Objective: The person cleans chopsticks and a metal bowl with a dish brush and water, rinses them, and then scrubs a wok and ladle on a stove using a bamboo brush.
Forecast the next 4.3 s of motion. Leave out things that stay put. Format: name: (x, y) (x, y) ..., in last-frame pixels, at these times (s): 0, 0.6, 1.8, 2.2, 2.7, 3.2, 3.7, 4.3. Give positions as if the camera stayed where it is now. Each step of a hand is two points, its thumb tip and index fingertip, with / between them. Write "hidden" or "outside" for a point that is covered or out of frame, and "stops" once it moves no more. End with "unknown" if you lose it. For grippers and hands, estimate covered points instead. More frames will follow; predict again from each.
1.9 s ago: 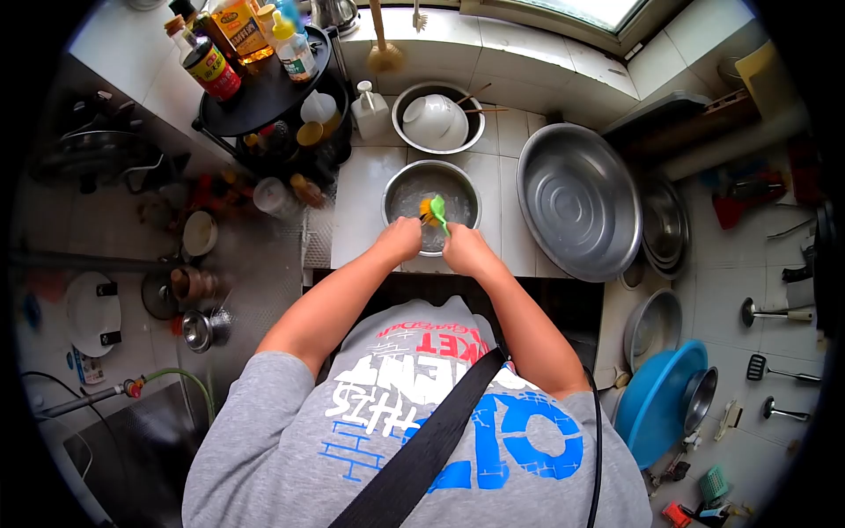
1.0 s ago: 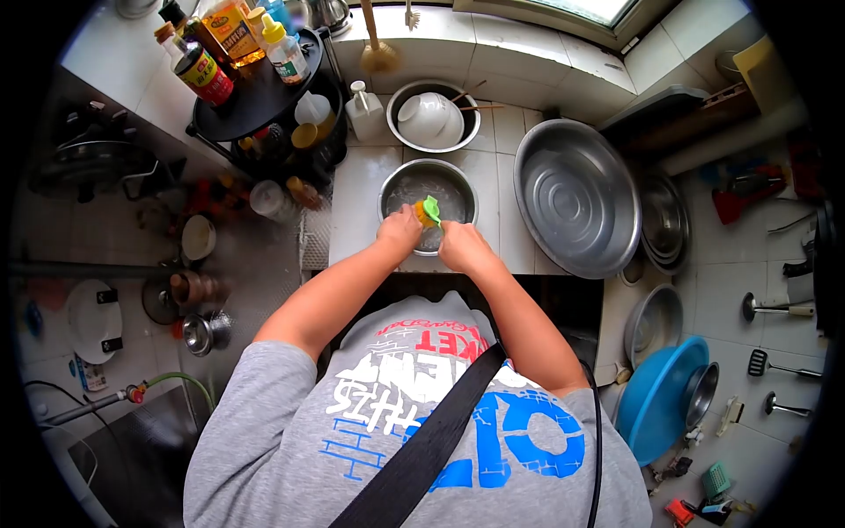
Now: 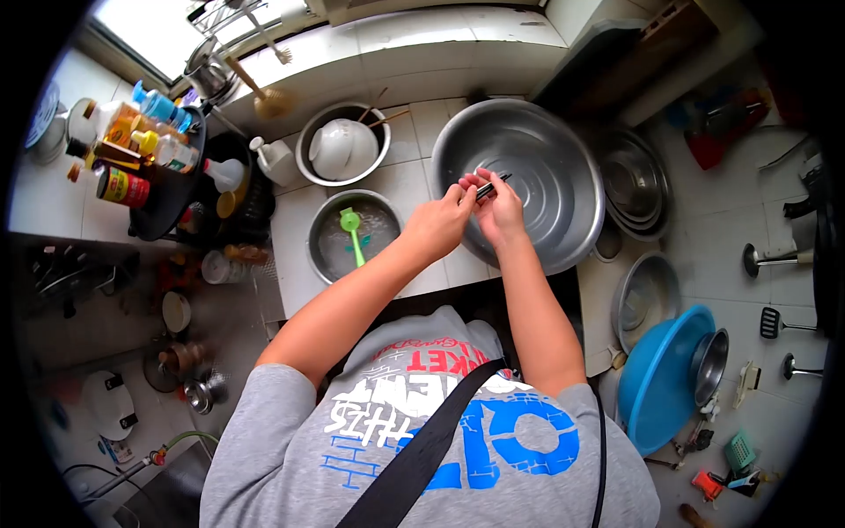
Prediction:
bunch of black chopsticks: (478, 190) (498, 197) (505, 198) (497, 189) (512, 189) (495, 198) (498, 201) (503, 204)
left hand: (453, 218)/(471, 189) (542, 187)/(528, 172) (558, 192)/(548, 180) (525, 171)/(514, 155) (511, 197)/(506, 195) (515, 194)/(510, 189) (545, 178)/(528, 168) (558, 195)/(551, 183)
right hand: (494, 174)/(481, 170) (540, 183)/(524, 176) (554, 172)/(526, 162) (536, 188)/(524, 193) (525, 174)/(528, 178) (537, 177)/(526, 173) (552, 174)/(521, 168) (557, 173)/(531, 162)

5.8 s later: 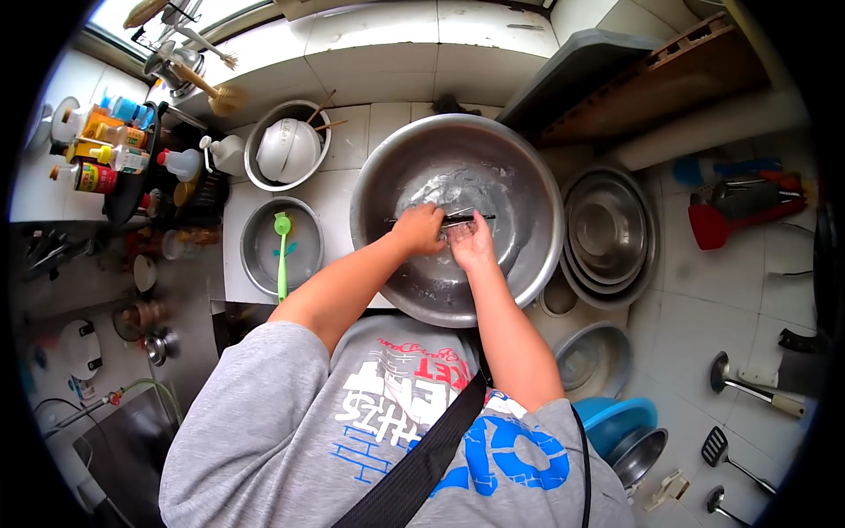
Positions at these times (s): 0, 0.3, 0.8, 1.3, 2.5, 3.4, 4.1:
bunch of black chopsticks: (442, 219) (457, 221) (364, 167) (303, 85) (329, 132) (332, 114) (326, 113)
left hand: (442, 238)/(441, 218) (440, 237)/(441, 230) (377, 162)/(374, 160) (314, 103)/(311, 103) (319, 132)/(318, 132) (314, 124)/(317, 123) (317, 123)/(320, 118)
right hand: (477, 210)/(466, 215) (463, 200)/(458, 206) (518, 178)/(513, 189) (485, 215)/(480, 222) (469, 228)/(466, 234) (465, 225)/(463, 230) (457, 223)/(455, 229)

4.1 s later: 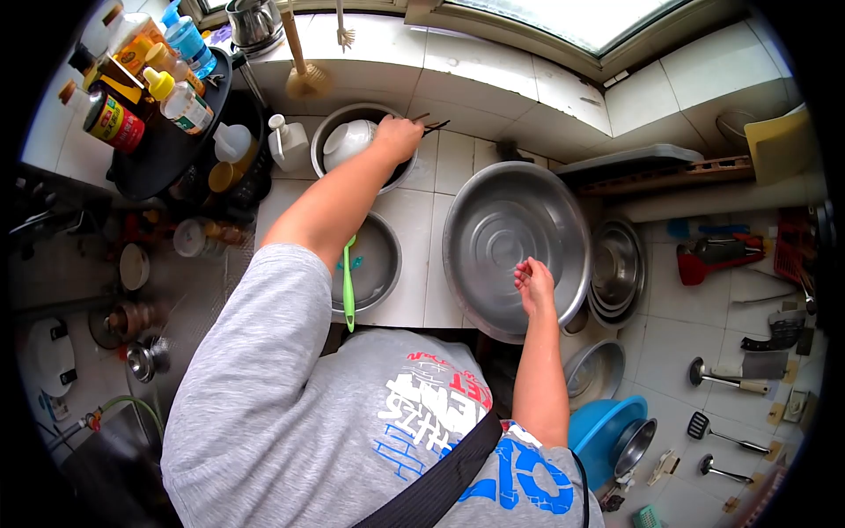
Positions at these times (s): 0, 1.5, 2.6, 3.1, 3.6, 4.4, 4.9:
green dish brush with orange bristles: (347, 277) (342, 273) (271, 396) outside outside outside outside
small steel bowl: (357, 263) (357, 263) (268, 400) outside outside outside outside
left hand: (408, 139)/(410, 134) (300, 293)/(292, 293) (272, 421)/(271, 408) outside outside outside outside
right hand: (530, 258)/(527, 262) (344, 305)/(347, 273) (300, 400)/(287, 391) outside outside outside outside

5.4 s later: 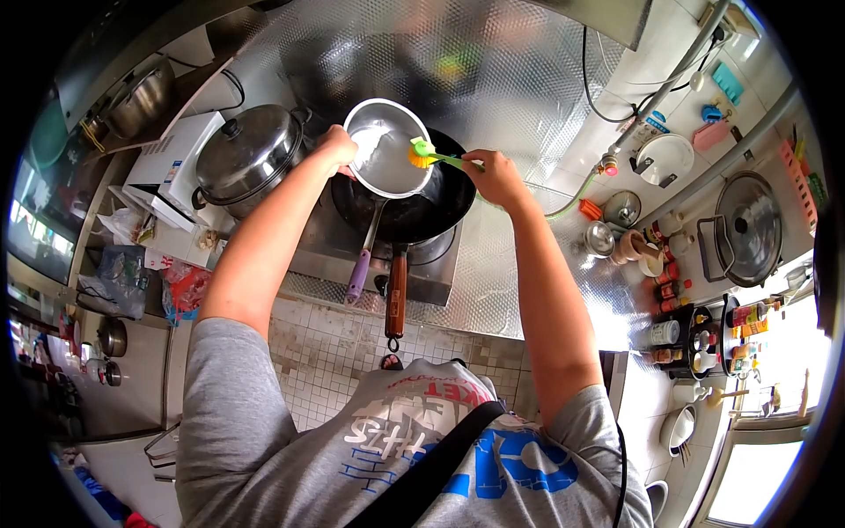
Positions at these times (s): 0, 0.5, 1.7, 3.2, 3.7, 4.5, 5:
green dish brush with orange bristles: (442, 157) (444, 162) (490, 172) (491, 194) (542, 283) (534, 287) (534, 287)
small steel bowl: (387, 148) (387, 142) (394, 126) (531, 265) stops
metal ladle with purple handle: (368, 243) (368, 243) (368, 243) (377, 230) (374, 220) (377, 234) (377, 234)
left hand: (353, 147)/(353, 146) (348, 132)/(346, 127) (363, 153)/(370, 153) (378, 260)/(354, 247) (369, 264)/(359, 248) (500, 376)/(502, 362) (512, 276)/(504, 273)

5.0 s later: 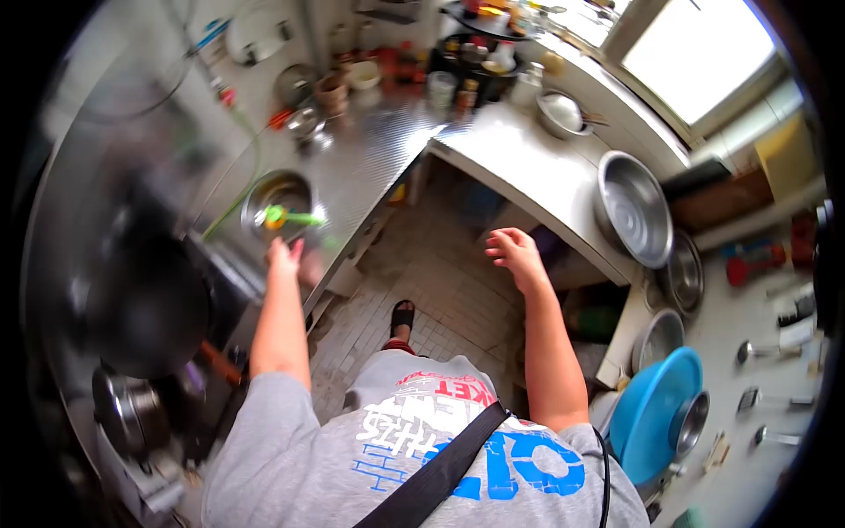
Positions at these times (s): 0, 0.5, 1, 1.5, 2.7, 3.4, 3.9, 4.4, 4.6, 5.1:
green dish brush with orange bristles: (293, 216) (408, 175) (633, 191) (669, 242) (658, 183) (592, 164) (434, 181) (168, 301) (135, 328) (126, 321)
small steel bowl: (280, 207) (413, 161) (634, 176) (645, 209) (658, 183) (571, 149) (373, 172) (142, 304) (122, 331) (121, 319)
left hand: (279, 234)/(279, 238) (387, 183)/(384, 178) (612, 172)/(612, 158) (635, 197)/(647, 186) (638, 178)/(639, 174) (547, 160)/(542, 152) (349, 210)/(337, 201) (146, 337)/(139, 326) (127, 357)/(121, 349) (122, 348)/(115, 343)
right hand: (495, 234)/(492, 235) (462, 196)/(480, 179) (629, 215)/(631, 218) (669, 257)/(667, 264) (659, 192)/(662, 192) (607, 185)/(604, 172) (469, 183)/(454, 171) (180, 291)/(177, 283) (146, 323)/(143, 315) (135, 314)/(133, 306)

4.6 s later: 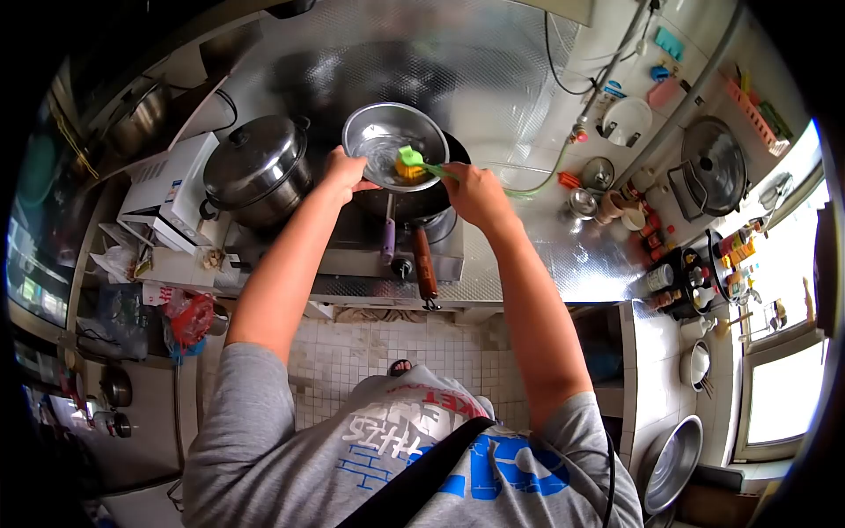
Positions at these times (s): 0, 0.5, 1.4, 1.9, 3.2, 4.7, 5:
green dish brush with orange bristles: (433, 169) (418, 155) (454, 172) (559, 199) (700, 385) (757, 326) (757, 326)
small steel bowl: (395, 147) (382, 137) (416, 105) (439, 103) (670, 375) stops
left hand: (366, 160)/(363, 149) (356, 148)/(351, 137) (359, 121)/(399, 96) (402, 109)/(404, 83) (685, 354)/(697, 343) (696, 414)/(698, 413) (637, 469)/(641, 463)
right hand: (447, 180)/(446, 172) (429, 159)/(429, 153) (466, 201)/(467, 184) (582, 229)/(576, 219) (702, 395)/(698, 393) (696, 426)/(693, 424) (644, 509)/(640, 505)

